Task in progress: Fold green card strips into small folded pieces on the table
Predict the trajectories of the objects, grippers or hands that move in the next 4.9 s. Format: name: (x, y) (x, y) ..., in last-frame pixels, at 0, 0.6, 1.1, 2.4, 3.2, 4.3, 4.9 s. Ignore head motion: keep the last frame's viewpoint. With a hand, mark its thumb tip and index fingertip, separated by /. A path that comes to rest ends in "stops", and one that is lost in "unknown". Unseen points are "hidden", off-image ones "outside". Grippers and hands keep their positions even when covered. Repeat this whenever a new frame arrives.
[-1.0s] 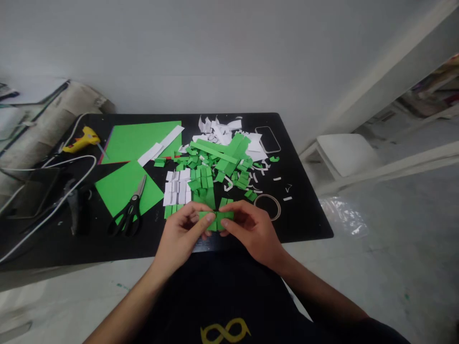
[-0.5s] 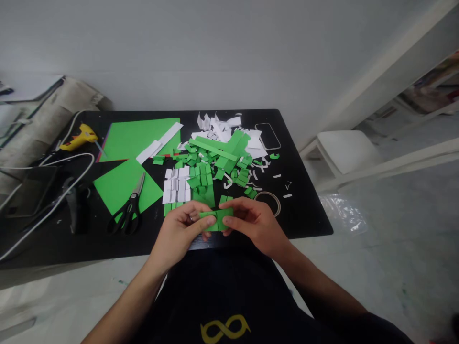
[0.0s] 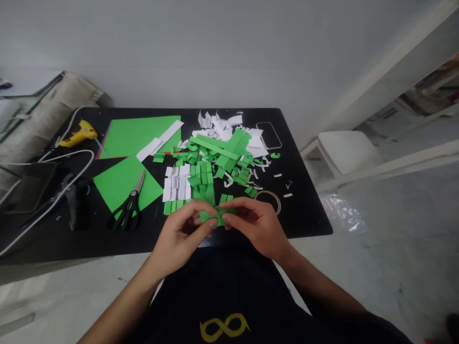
black-handled scissors: (133, 197) (134, 196) (127, 196) (200, 218) stops
creased green card strip: (217, 217) (226, 201) (232, 192) (227, 199) stops
left hand: (217, 220)/(215, 216) (131, 212)/(117, 218) (120, 219)/(116, 217) (185, 236)/(173, 245) (187, 235)/(173, 245) (183, 236)/(173, 245) (188, 237)/(174, 248)
right hand: (221, 219)/(219, 209) (227, 209)/(230, 195) (232, 200)/(242, 194) (229, 203)/(226, 204) stops

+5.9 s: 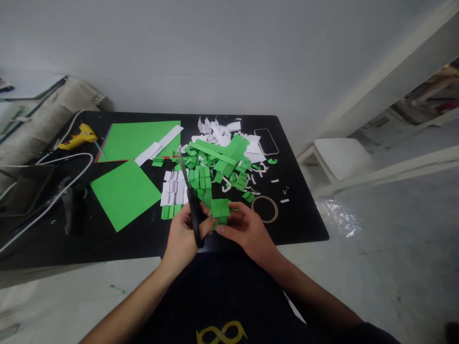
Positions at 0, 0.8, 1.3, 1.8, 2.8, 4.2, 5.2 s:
black-handled scissors: (191, 196) (190, 190) (191, 190) (193, 201) (198, 224) (201, 224) (199, 221)
creased green card strip: (220, 211) (214, 226) (219, 221) (226, 204) (228, 207) stops
right hand: (215, 228)/(223, 206) (219, 228)/(219, 221) (217, 223)/(223, 218) (228, 211)/(231, 201) (228, 212)/(224, 211) (226, 212)/(224, 214) (227, 208)/(227, 210)

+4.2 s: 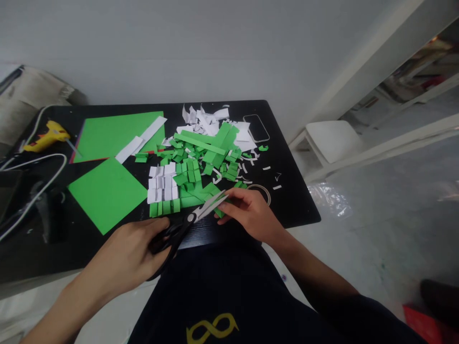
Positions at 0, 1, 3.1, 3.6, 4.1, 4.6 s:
black-handled scissors: (190, 219) (188, 216) hidden (116, 197) stops
creased green card strip: (217, 201) (220, 201) (229, 183) (224, 186) (203, 219) (195, 217)
right hand: (213, 205)/(212, 206) (215, 200)/(217, 202) (233, 182)/(232, 183) (224, 193)/(230, 191) (203, 222)/(204, 217) (215, 215)/(212, 215)

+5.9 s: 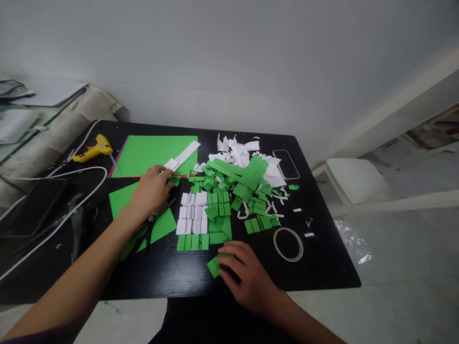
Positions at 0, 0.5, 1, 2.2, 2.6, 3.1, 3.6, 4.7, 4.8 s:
creased green card strip: (217, 265) (217, 254) (222, 251) hidden hidden hidden (211, 242) (235, 248) (235, 248)
small folded green card piece: (173, 181) (157, 197) (131, 225) (188, 211) (177, 199) (185, 202) (195, 236) (220, 243) (220, 244)
green card with rows of white and green folded pieces: (205, 218) (205, 218) (205, 218) (222, 243) (221, 244) (215, 237) (198, 204) stops
left hand: (173, 182)/(175, 177) (156, 199)/(152, 199) (133, 223)/(134, 221) (190, 206)/(194, 205) (209, 214)/(213, 217) (186, 200)/(185, 205) (197, 235)/(192, 239) (216, 245)/(219, 244) (215, 246)/(218, 245)
right hand: (222, 268)/(215, 262) (218, 262)/(213, 254) (223, 258)/(215, 248) (247, 274)/(238, 262) (247, 275)/(238, 264) (238, 268)/(229, 256) (202, 253)/(206, 227) (278, 251)/(278, 226) (279, 251)/(277, 226)

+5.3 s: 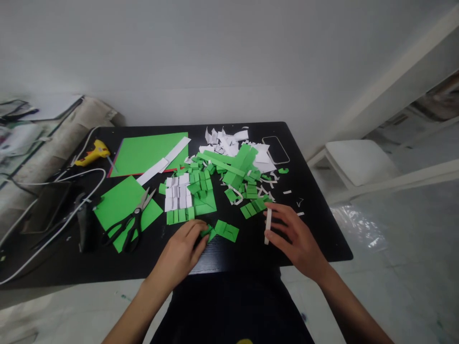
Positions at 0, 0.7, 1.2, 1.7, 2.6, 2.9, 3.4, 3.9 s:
black-handled scissors: (136, 214) (136, 214) (138, 214) (140, 221) (141, 210) (142, 212) (141, 212) (142, 202)
thin roll of tape: (269, 226) (257, 231) (271, 231) (267, 228) (261, 228) (266, 225) (275, 217) (274, 220)
left hand: (207, 235)/(210, 231) (164, 225)/(164, 226) (150, 221)/(135, 212) (144, 221)/(135, 223) (147, 211)/(141, 210) (137, 217)/(131, 215) (137, 227)/(127, 228) (146, 222)/(140, 222)
right hand: (266, 229)/(263, 206) (258, 225)/(251, 212) (264, 232)/(259, 225) (261, 236)/(257, 218) (257, 239)/(258, 211) (267, 226)/(263, 207) (284, 210)/(273, 197) (264, 228)/(268, 198)

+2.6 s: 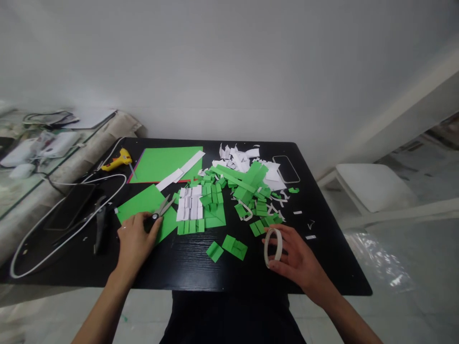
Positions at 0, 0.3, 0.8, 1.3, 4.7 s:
thin roll of tape: (273, 247) (278, 245) (286, 237) (285, 240) (254, 240)
left hand: (160, 218)/(153, 217) (150, 223)/(144, 221) (148, 233)/(138, 233) (160, 229)/(153, 229) unknown
right hand: (269, 259)/(269, 229) (280, 245)/(274, 226) (297, 231)/(284, 216) (277, 247)/(280, 216) (241, 259)/(252, 224)

